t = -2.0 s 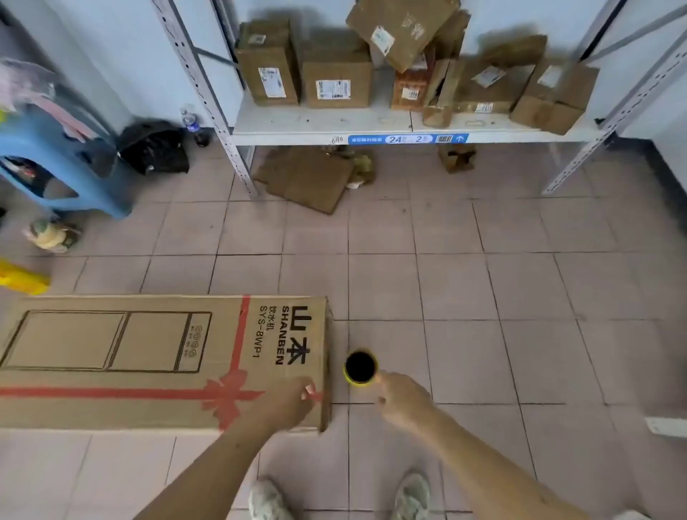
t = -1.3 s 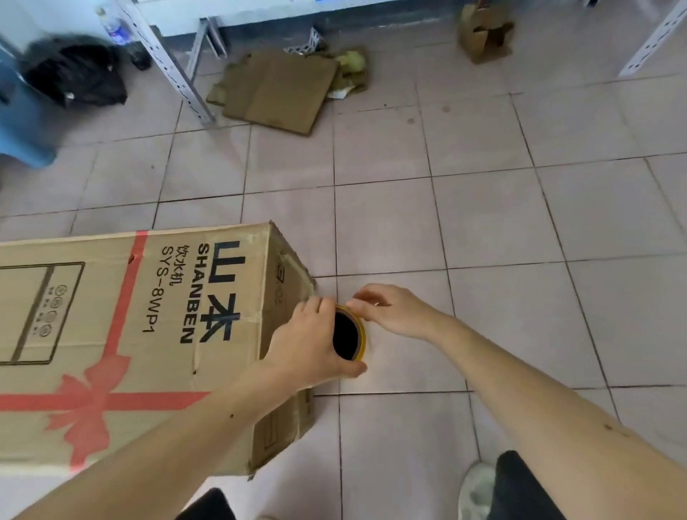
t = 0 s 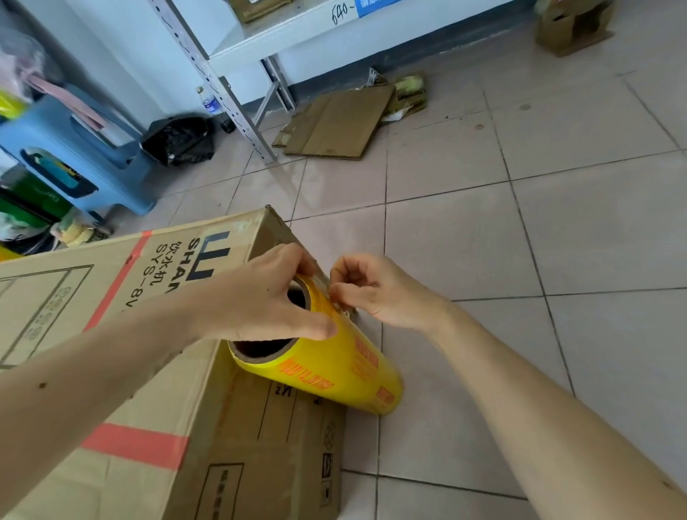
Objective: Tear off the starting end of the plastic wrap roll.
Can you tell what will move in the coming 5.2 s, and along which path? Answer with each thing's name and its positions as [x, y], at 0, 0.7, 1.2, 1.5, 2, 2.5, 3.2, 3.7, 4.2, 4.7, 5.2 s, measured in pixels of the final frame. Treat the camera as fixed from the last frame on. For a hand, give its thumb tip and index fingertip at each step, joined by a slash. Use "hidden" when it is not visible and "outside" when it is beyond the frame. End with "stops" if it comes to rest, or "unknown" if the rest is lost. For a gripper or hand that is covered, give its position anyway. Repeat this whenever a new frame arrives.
yellow plastic wrap roll: [322, 359] [317, 359] [310, 353] [314, 333] [318, 325] [316, 313] [312, 325] [307, 345] [303, 328] [292, 330] [284, 335]
left hand: [353, 320]/[324, 276] [303, 262]/[285, 275] [309, 249]/[295, 252] [292, 254]/[280, 254] [309, 215]/[299, 219] [314, 223]/[309, 220] [352, 244]/[333, 234] [343, 279]/[309, 277] [312, 248]/[310, 251] [323, 278]/[303, 257] [317, 270]/[301, 258]
right hand: [330, 295]/[332, 295] [336, 308]/[330, 313] [323, 278]/[322, 288] [303, 259]/[309, 268] [311, 245]/[316, 257] [301, 252]/[311, 261] [300, 252]/[319, 259] [328, 262]/[326, 286] [328, 285]/[331, 298] [316, 283]/[335, 288] [340, 308]/[341, 311]

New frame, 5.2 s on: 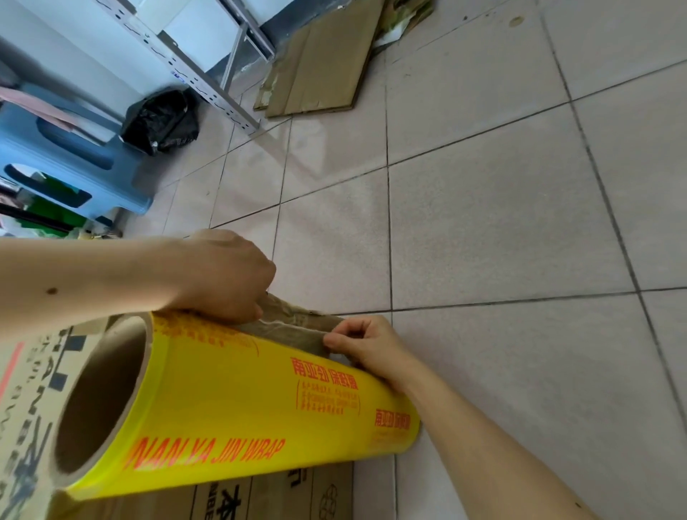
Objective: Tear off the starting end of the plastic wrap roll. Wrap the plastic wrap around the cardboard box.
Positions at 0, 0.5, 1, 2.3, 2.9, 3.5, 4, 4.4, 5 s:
yellow plastic wrap roll: [236, 407] [229, 417] [227, 414] [229, 414] [249, 465] outside outside outside outside
left hand: [270, 309]/[249, 290] [300, 309]/[264, 295] [316, 331]/[271, 303] [323, 341]/[297, 313] [312, 327]/[298, 305] [289, 437]/[311, 383] [287, 438]/[307, 376] [278, 460]/[315, 406] [224, 510]/[270, 401]
right hand: [324, 340]/[324, 344] [322, 337]/[335, 341] [340, 325]/[348, 330] [369, 329]/[351, 327] [367, 406]/[342, 403] [288, 472]/[301, 472] outside outside outside

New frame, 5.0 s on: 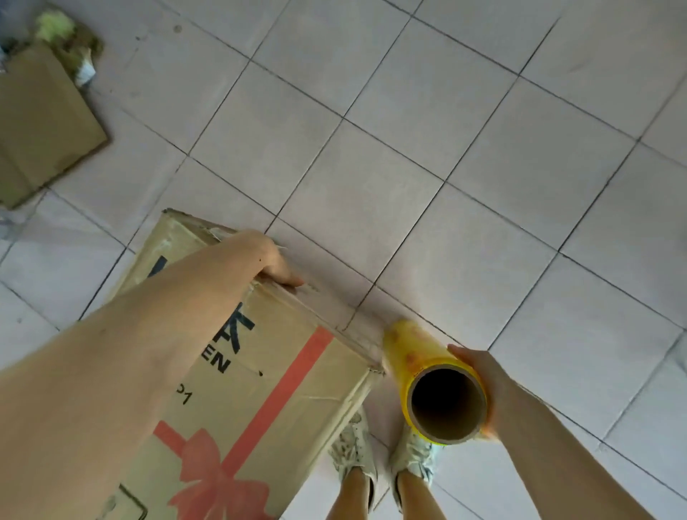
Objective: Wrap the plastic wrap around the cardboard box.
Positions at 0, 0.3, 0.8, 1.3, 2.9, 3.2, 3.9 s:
yellow plastic wrap roll: [432, 381] [391, 409] [372, 457] [356, 467] outside outside outside
left hand: [308, 286]/[277, 268] [379, 299]/[361, 285] [397, 346]/[376, 326] [397, 382]/[375, 371] unknown
right hand: [439, 349]/[427, 371] [412, 411]/[395, 409] [397, 443]/[357, 455] [383, 424]/[371, 439] outside outside outside

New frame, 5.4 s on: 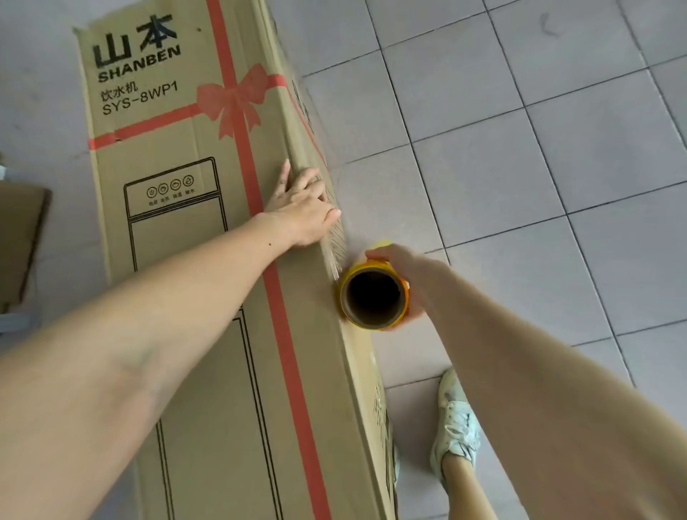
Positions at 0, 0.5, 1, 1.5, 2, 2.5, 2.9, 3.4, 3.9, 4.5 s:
yellow plastic wrap roll: [374, 292] [382, 345] [382, 356] [393, 383] [398, 412] [414, 477] [410, 474] outside outside outside
left hand: [335, 206]/[324, 216] [360, 246]/[345, 238] [335, 295]/[316, 287] [356, 287]/[348, 269] [354, 304]/[336, 277] [362, 316]/[346, 290] [363, 410]/[341, 385] [377, 421]/[359, 370] outside/[388, 478] outside/[392, 497]
right hand: [352, 252]/[366, 281] [407, 339]/[400, 341] [374, 318]/[382, 346] [421, 368]/[430, 352] [393, 398]/[410, 428] [432, 466]/[434, 481] [392, 438]/[418, 445] outside outside outside

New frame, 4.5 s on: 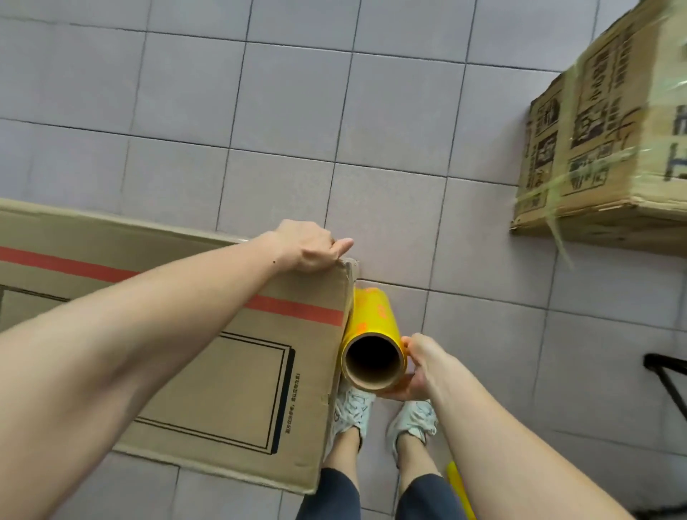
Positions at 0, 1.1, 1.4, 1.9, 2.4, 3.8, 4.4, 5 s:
yellow plastic wrap roll: [372, 339] [370, 369] [367, 402] [359, 437] [359, 471] [250, 497] [239, 498] [186, 478]
left hand: [352, 235]/[326, 252] [377, 281]/[374, 277] [361, 289]/[349, 279] [362, 320]/[348, 304] [344, 366]/[338, 353] [346, 470]/[334, 436] [303, 485]/[330, 466] [295, 488]/[335, 485]
right hand: [405, 343]/[387, 357] [397, 350]/[398, 347] [363, 366]/[358, 397] [379, 431]/[369, 438] [363, 444]/[355, 466] [260, 512]/[236, 476] [282, 506]/[251, 503] [173, 500]/[163, 467]

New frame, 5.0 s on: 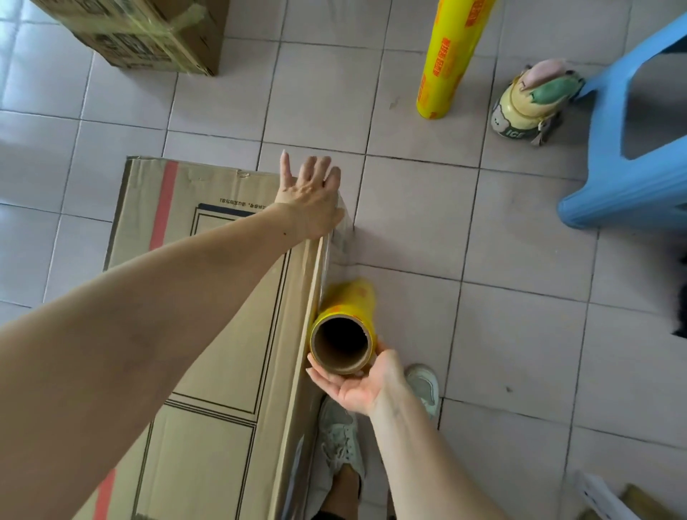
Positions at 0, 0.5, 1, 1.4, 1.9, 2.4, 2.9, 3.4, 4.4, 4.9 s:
yellow plastic wrap roll: [345, 327] [342, 328] [334, 387] [334, 382] [339, 419] [324, 438] [324, 457] [313, 502] outside outside
left hand: [341, 208]/[343, 172] [334, 254]/[329, 239] [335, 272]/[332, 247] [330, 315]/[316, 303] [343, 307]/[324, 296] [336, 391]/[314, 364] [334, 387]/[309, 364] [331, 381]/[300, 362] [315, 440]/[308, 409] [310, 498]/[301, 461]
right hand: [365, 340]/[332, 351] [339, 283]/[352, 314] [357, 405]/[319, 417] [371, 358]/[363, 369] [349, 405]/[338, 428] [352, 448]/[323, 465] [325, 424]/[331, 449] [330, 519]/outside outside outside

